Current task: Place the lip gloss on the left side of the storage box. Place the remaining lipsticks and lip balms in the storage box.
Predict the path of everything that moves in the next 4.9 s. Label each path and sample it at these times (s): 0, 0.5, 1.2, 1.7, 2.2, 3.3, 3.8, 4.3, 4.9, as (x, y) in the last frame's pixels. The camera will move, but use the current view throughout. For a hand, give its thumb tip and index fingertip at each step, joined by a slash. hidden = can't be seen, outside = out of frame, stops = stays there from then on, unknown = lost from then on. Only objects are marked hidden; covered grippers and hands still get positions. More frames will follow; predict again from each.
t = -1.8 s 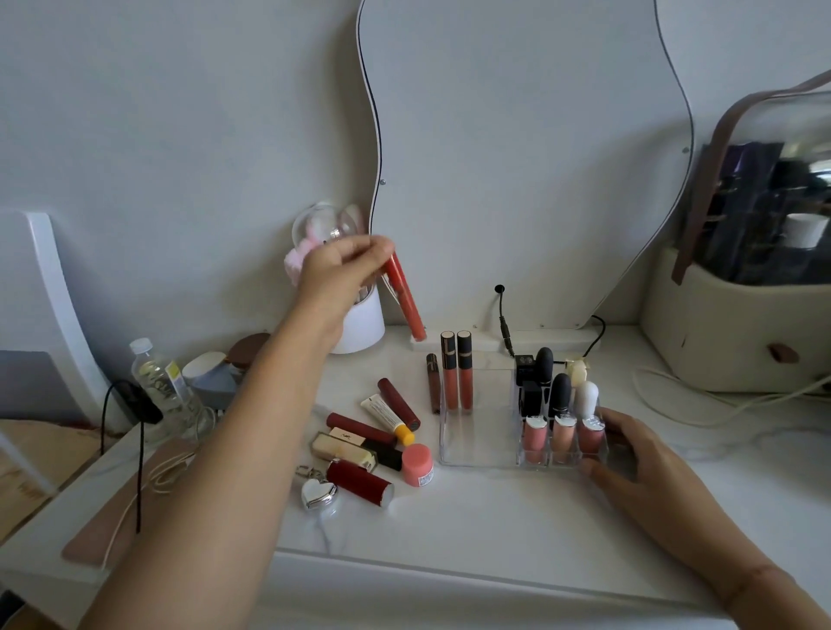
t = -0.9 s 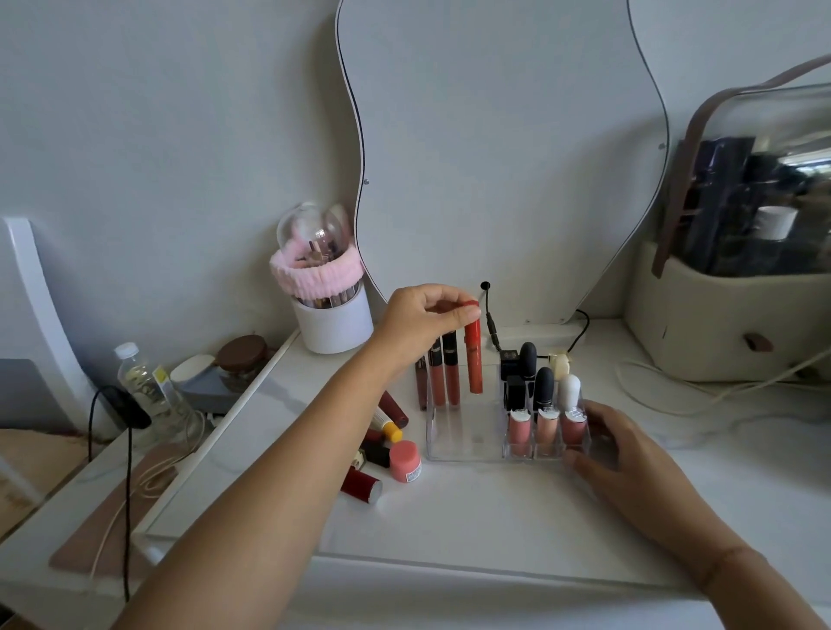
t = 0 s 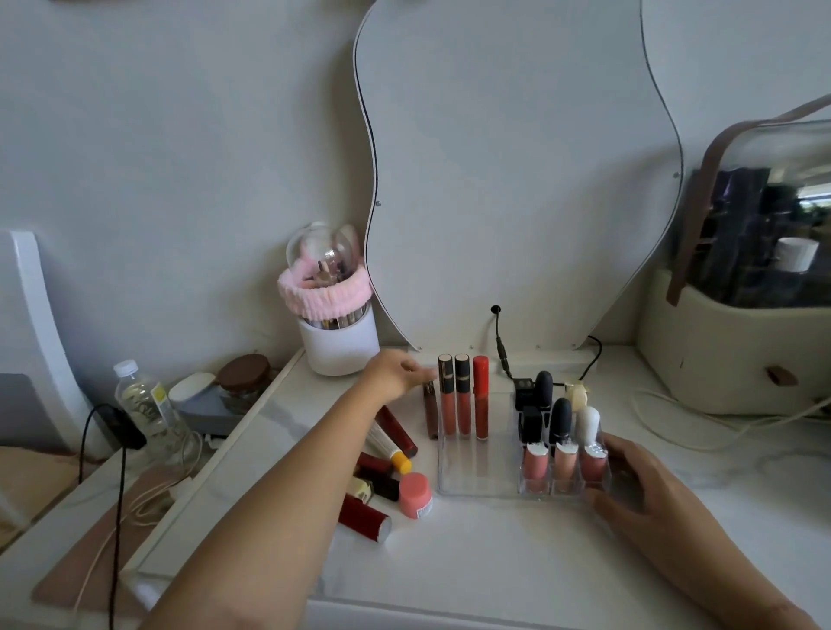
brown lip gloss with black cap: (430, 408) (414, 410) (396, 321) (491, 339) (509, 364) (496, 395) stops
cream and gold rectangular lipstick: (360, 490) (360, 490) (360, 490) (360, 490) (360, 490) (360, 490) (360, 490) (323, 466) (445, 412)
left hand: (438, 373)/(424, 383) (444, 383)/(430, 378) (405, 291)/(407, 276) (498, 317)/(494, 296) (521, 346)/(516, 324) (374, 397)/(375, 386) (311, 484)/(318, 458) (301, 463)/(306, 438) (449, 397)/(444, 374)

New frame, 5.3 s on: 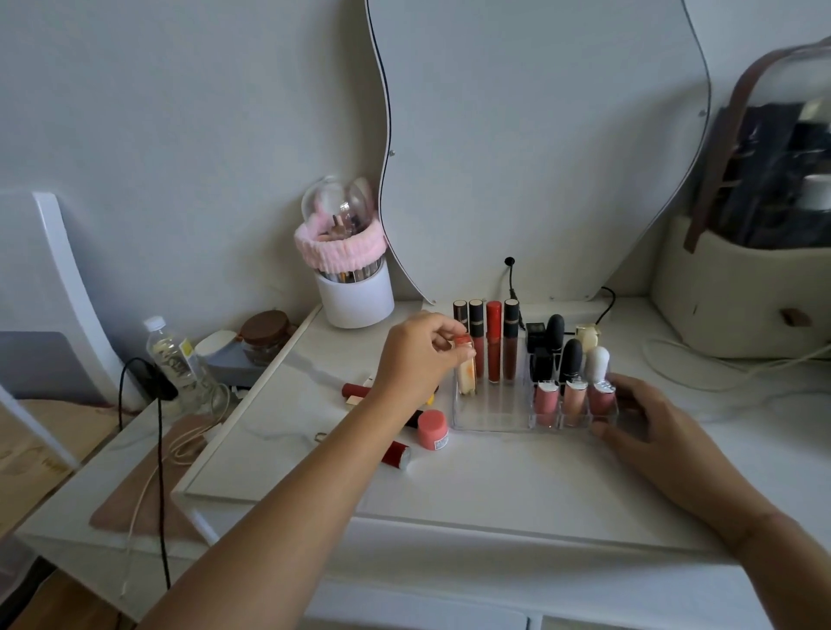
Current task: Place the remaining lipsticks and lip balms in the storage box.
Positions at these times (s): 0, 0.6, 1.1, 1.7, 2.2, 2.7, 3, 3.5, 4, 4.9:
slim red lip tint tube: (357, 391) (357, 391) (357, 391) (371, 374) (482, 333) (484, 359) stops
slim dark red lip tint tube: (407, 375) (407, 375) (407, 375) (407, 375) (407, 375) (407, 375) (407, 375) (407, 375) (410, 365) (387, 334)
left hand: (472, 348)/(464, 329) (364, 366)/(361, 349) (347, 401)/(352, 380) (357, 355)/(361, 339) (490, 306)/(485, 289) (494, 332)/(488, 321) (474, 317)/(466, 311) (388, 359)/(393, 344) (398, 367)/(406, 343) (378, 315)/(379, 300)

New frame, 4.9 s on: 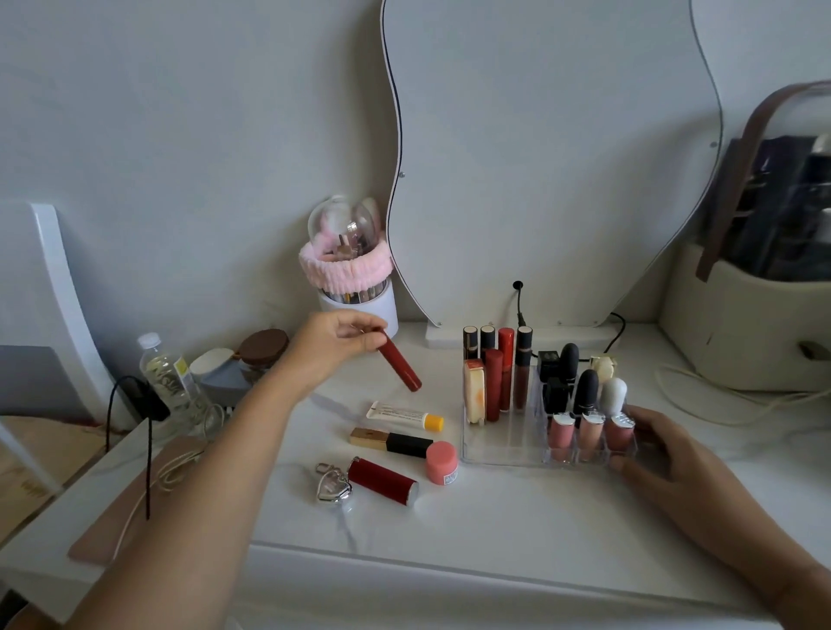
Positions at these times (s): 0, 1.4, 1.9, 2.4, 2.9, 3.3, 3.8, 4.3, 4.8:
slim dark red lip tint tube: (399, 362) (519, 387) (512, 391) stops
black and gold lipstick: (391, 443) (391, 443) (391, 443) (399, 432) (523, 386) (536, 391) stops
left hand: (385, 340)/(386, 324) (510, 357)/(507, 338) (362, 457)/(361, 429) (366, 428)/(364, 414) (518, 346)/(515, 331) (555, 370)/(543, 353) (544, 360)/(535, 339) (406, 430)/(401, 410) (380, 485)/(385, 452)

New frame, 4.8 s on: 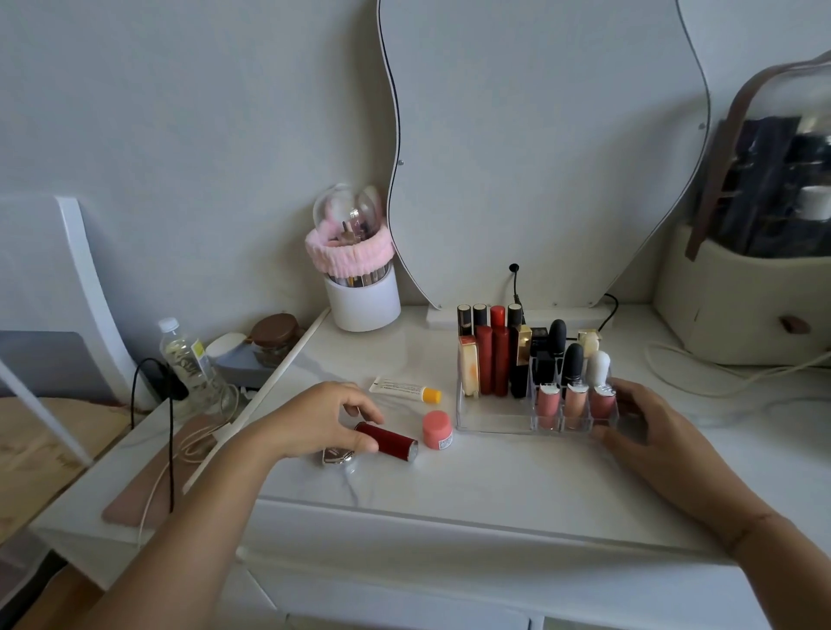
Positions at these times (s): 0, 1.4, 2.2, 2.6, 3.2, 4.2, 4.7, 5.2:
white lip balm tube with yellow cap: (405, 390) (409, 392) (411, 382) (403, 359) (467, 361) (473, 376) stops
thick red lipstick with silver ends: (386, 442) (386, 442) (386, 442) (386, 442) (386, 442) (386, 442) (388, 436) (409, 369)
left hand: (380, 449)/(385, 421) (416, 398)/(383, 401) (414, 398)/(392, 403) (391, 355)/(391, 356) (462, 347)/(457, 337) (459, 372)/(450, 340) (385, 456)/(391, 428) (408, 373)/(405, 344)

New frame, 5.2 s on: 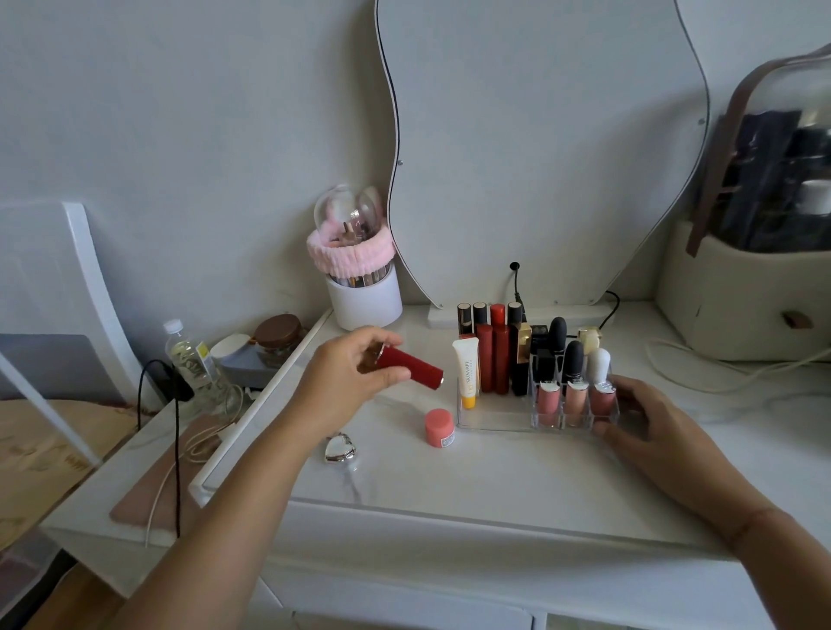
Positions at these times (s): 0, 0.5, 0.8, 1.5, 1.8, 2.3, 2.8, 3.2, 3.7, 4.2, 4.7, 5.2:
thick red lipstick with silver ends: (409, 368) (502, 368) (503, 380) stops
silver heart-shaped lip balm: (339, 448) (339, 448) (339, 448) (339, 448) (339, 448) (338, 448) (423, 379) (478, 379) (477, 400) stops
small pink lip balm jar: (439, 427) (439, 427) (439, 427) (439, 427) (439, 427) (439, 427) (439, 427) (439, 427) (439, 427) (439, 427) (449, 409) (514, 395)
left hand: (409, 371)/(405, 343) (513, 367)/(508, 338) (511, 383)/(503, 356) (500, 373)/(489, 341) (405, 384)/(397, 363) (360, 467)/(350, 437) (441, 396)/(440, 360) (487, 385)/(480, 366) (475, 407)/(476, 391) (461, 414)/(450, 387) (467, 420)/(457, 397) (529, 402)/(510, 372)

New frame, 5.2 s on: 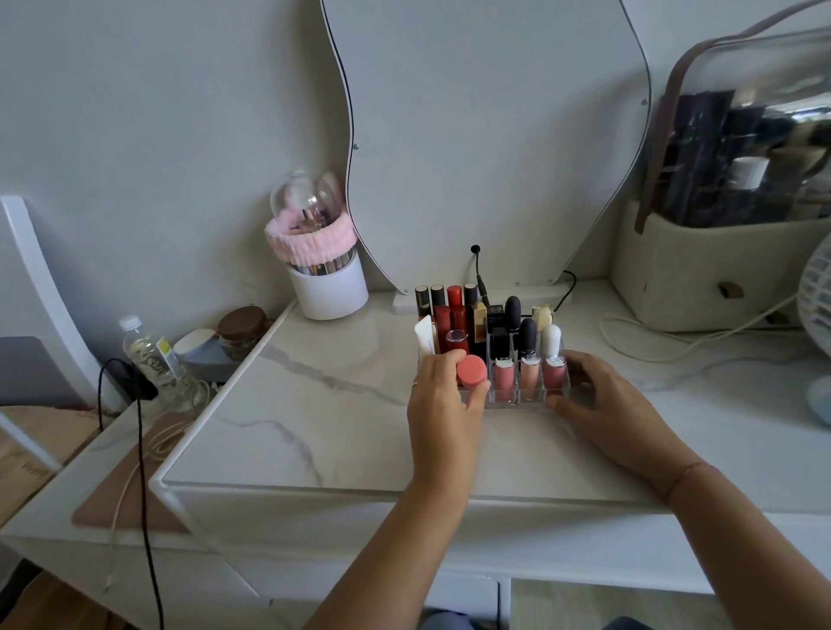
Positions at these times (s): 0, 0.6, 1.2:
left hand: (485, 379)/(466, 350) (482, 383)/(477, 370) (445, 390)/(430, 369)

